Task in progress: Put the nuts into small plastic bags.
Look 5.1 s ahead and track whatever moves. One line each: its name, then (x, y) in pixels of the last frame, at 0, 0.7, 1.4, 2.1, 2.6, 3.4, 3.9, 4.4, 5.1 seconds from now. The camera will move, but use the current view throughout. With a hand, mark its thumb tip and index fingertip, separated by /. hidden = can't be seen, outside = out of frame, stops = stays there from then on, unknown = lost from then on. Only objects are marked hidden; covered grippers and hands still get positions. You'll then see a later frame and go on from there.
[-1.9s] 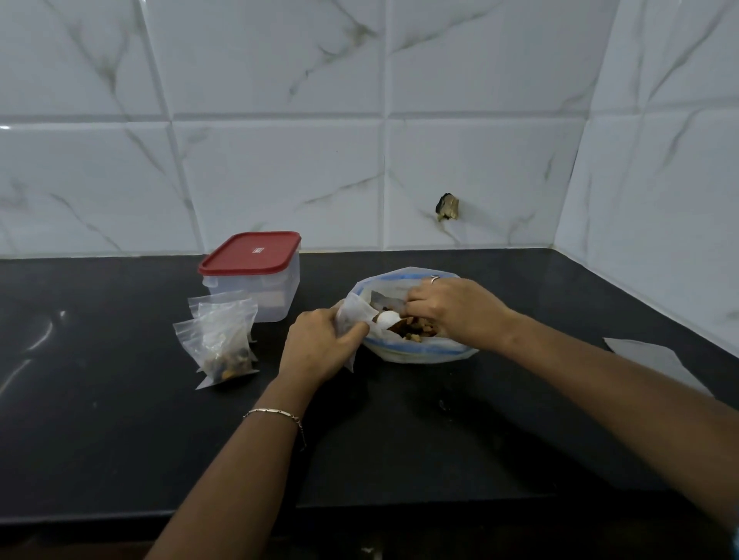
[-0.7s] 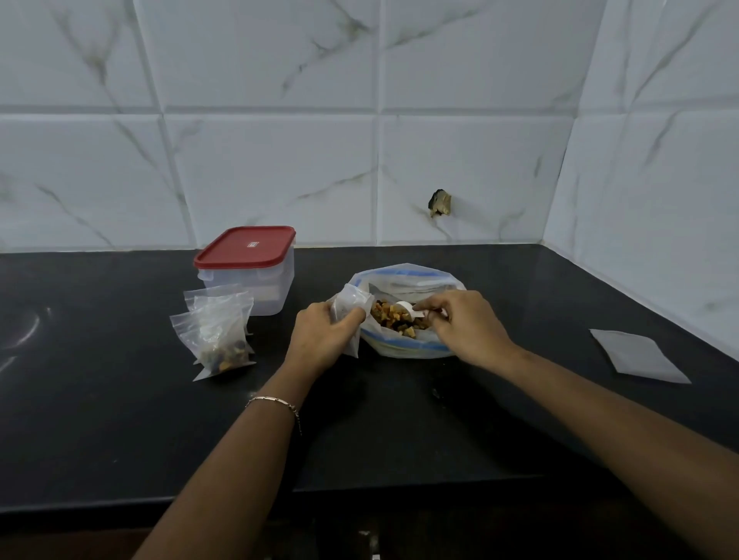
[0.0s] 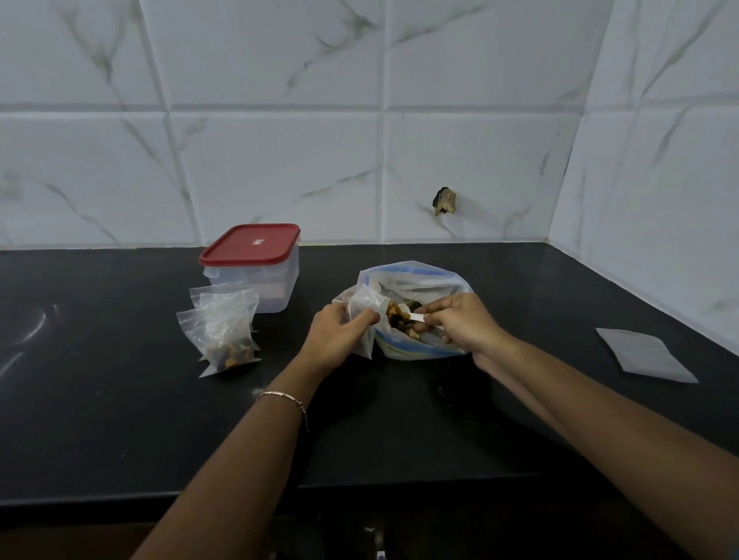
white plastic measuring spoon: (413, 315) (413, 307) (421, 286) (394, 293) (401, 296) (413, 300) (408, 308) (419, 304) (434, 300)
left hand: (376, 312)/(374, 307) (377, 309)/(379, 295) (382, 313)/(362, 287) (383, 307)/(367, 292) (389, 307)/(370, 292) (383, 320)/(367, 293) (383, 319)/(371, 303) (387, 327)/(372, 304) (388, 322)/(376, 304)
right hand: (424, 320)/(411, 314) (423, 312)/(411, 308) (439, 292)/(427, 289) (415, 289)/(394, 289) (402, 281)/(379, 272) (438, 300)/(422, 293) (435, 318)/(421, 318) (442, 307)/(426, 307) (445, 312)/(437, 302)

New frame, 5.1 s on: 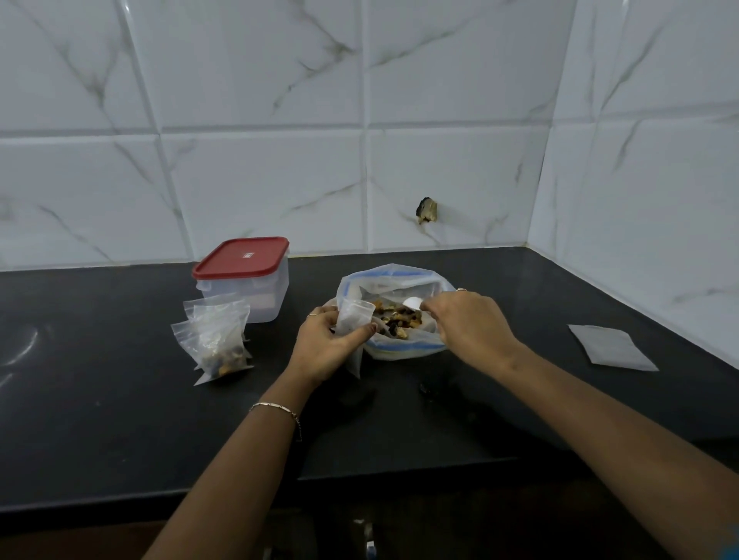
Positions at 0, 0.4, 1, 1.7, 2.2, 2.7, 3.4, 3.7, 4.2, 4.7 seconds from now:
white plastic measuring spoon: (415, 304) (413, 302) (421, 304) (424, 311) (406, 308) (375, 319) (381, 325) (395, 332) (395, 334) (407, 319)
left hand: (372, 326)/(360, 310) (373, 326)/(357, 312) (372, 326)/(360, 312) (373, 325)/(359, 312) (372, 324)/(359, 310) (367, 319)/(357, 306) (364, 316)/(358, 302) (368, 316)/(369, 304) (371, 312)/(374, 302) (377, 338)/(356, 307)
right hand: (425, 315)/(418, 306) (424, 304)/(416, 300) (431, 319)/(425, 308) (435, 305)/(426, 300) (425, 304)/(414, 297) (392, 329)/(381, 322) (396, 320)/(381, 315) (412, 333)/(400, 328) (409, 337)/(396, 329) (428, 330)/(412, 319)

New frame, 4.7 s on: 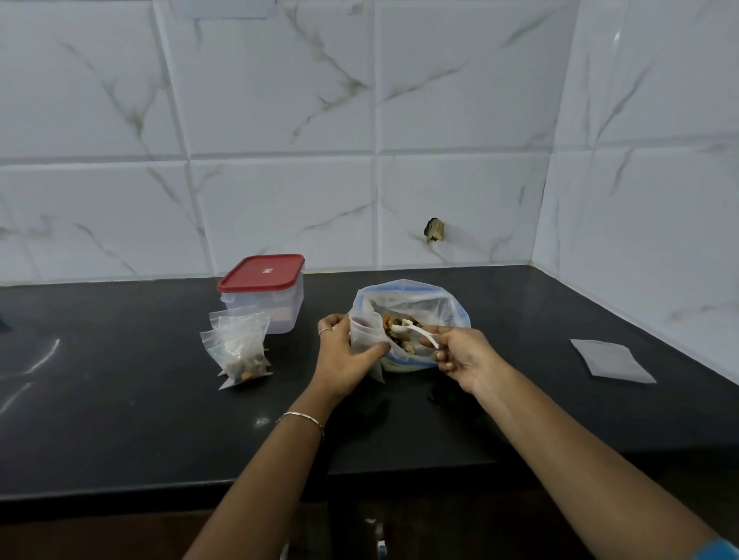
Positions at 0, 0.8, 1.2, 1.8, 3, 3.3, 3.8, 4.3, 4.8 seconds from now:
white plastic measuring spoon: (416, 330) (392, 313) (373, 309) (427, 329) stops
small clear zip bag: (367, 337) (373, 338) (370, 336) (370, 337) (322, 357) (319, 364) (320, 361) (318, 364) (319, 368)
left hand: (388, 348)/(368, 319) (392, 334)/(379, 322) (389, 331)/(371, 314) (389, 330)/(375, 316) (338, 384)/(327, 349) (298, 343)/(302, 344) (291, 339)/(294, 338) (302, 344)/(308, 342) (312, 352)/(314, 346)
right hand: (435, 342)/(420, 331) (410, 304)/(391, 302) (406, 321)/(393, 307) (446, 328)/(446, 326) (342, 329)/(341, 330) (339, 333)/(341, 333) (339, 333)/(341, 332) (328, 339)/(330, 335) (322, 346)/(323, 340)

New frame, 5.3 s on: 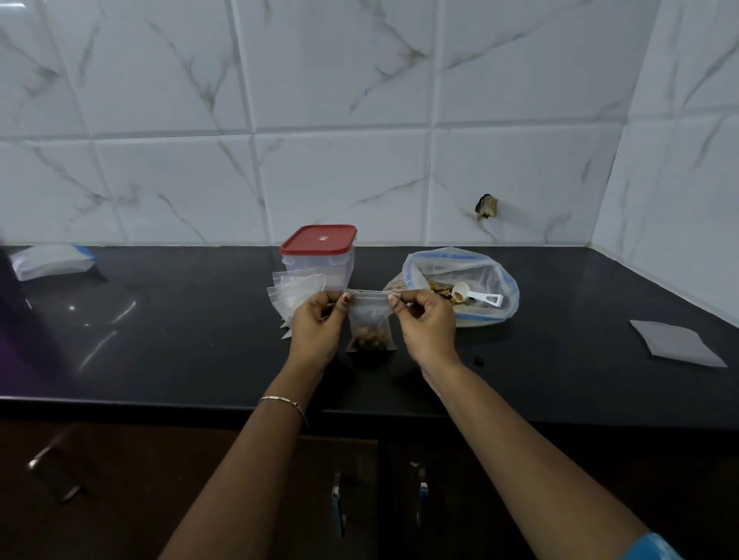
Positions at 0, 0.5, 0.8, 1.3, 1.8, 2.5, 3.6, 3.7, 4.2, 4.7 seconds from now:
small clear zip bag: (371, 322) (326, 313) (308, 313) stops
small clear zip bag: (677, 343) (677, 343) (677, 343) (677, 343) (668, 335) (664, 324) (387, 311) (379, 311) (388, 306) (381, 317)
left hand: (347, 297)/(351, 297) (304, 285)/(301, 288) (283, 288)/(276, 291) (371, 286)/(363, 279) (556, 314)/(556, 307) (589, 322)/(578, 317) (361, 298)/(364, 301) (353, 298)/(356, 302) (375, 324)/(376, 316) (362, 319)/(355, 312)
right hand: (389, 297)/(390, 297) (389, 304)/(391, 304) (391, 307)/(390, 304) (422, 306)/(422, 304) (641, 338)/(677, 323) (649, 334)/(681, 301) (400, 335)/(388, 307) (387, 324)/(383, 302) (378, 316)/(378, 318) (388, 316)/(389, 316)

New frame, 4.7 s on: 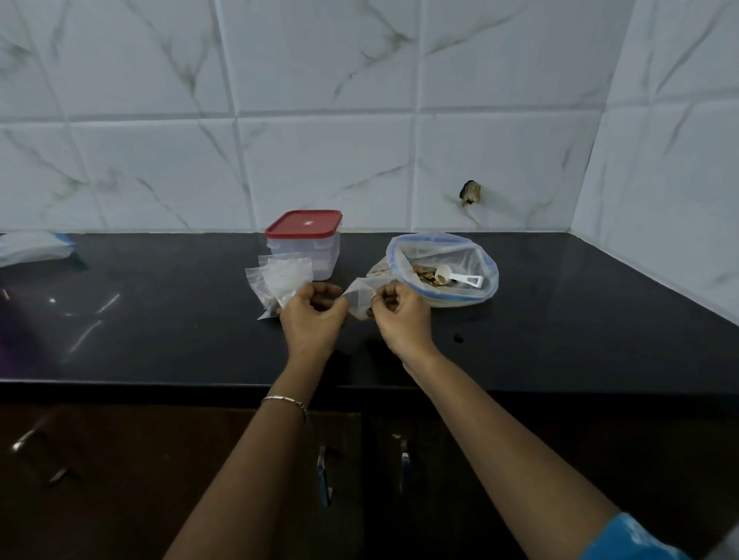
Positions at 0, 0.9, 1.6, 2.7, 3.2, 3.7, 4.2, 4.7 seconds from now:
white plastic measuring spoon: (458, 277) (458, 277) (458, 277) (452, 276) (427, 280) (406, 258) (394, 270) (413, 268)
small clear zip bag: (364, 296) (373, 278) (367, 296) (407, 273) (374, 270) (371, 285) (373, 285) (378, 286)
left hand: (346, 299)/(339, 292) (361, 299)/(354, 267) (398, 315)/(364, 276) (423, 267)/(400, 264) (389, 269)/(380, 265) (390, 285)/(378, 276) (392, 286)/(377, 278) (398, 296)/(384, 281)
right hand: (372, 296)/(372, 296) (380, 279)/(373, 272) (387, 302)/(375, 295) (467, 275)/(468, 275) (442, 295)/(433, 278) (426, 269)/(413, 257) (417, 270)/(406, 269) (434, 269)/(415, 264)

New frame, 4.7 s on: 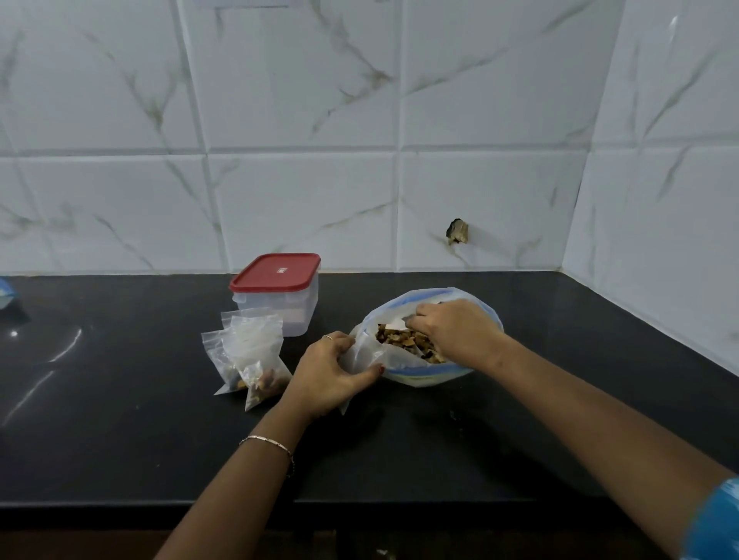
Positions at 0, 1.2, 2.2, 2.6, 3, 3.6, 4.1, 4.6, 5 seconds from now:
white plastic measuring spoon: (398, 324) (413, 345) (425, 321) (409, 335) (382, 342) (392, 315) (405, 324) (388, 326) (399, 325)
small clear zip bag: (357, 360) (371, 356) (379, 354) (375, 353) (370, 353) stops
left hand: (382, 365)/(366, 342) (394, 362)/(390, 340) (408, 367)/(380, 339) (404, 362)/(378, 340) (401, 358)/(372, 343) (393, 348)/(359, 329) (393, 361)/(370, 329) (384, 350)/(370, 336) (384, 354)/(370, 338)
right hand: (423, 328)/(401, 320) (422, 344)/(416, 349) (451, 325)/(438, 331) (434, 332)/(423, 343) (402, 319)/(394, 328) (417, 315)/(412, 305) (412, 350)/(413, 320) (412, 324)/(407, 331) (413, 313)/(412, 324)

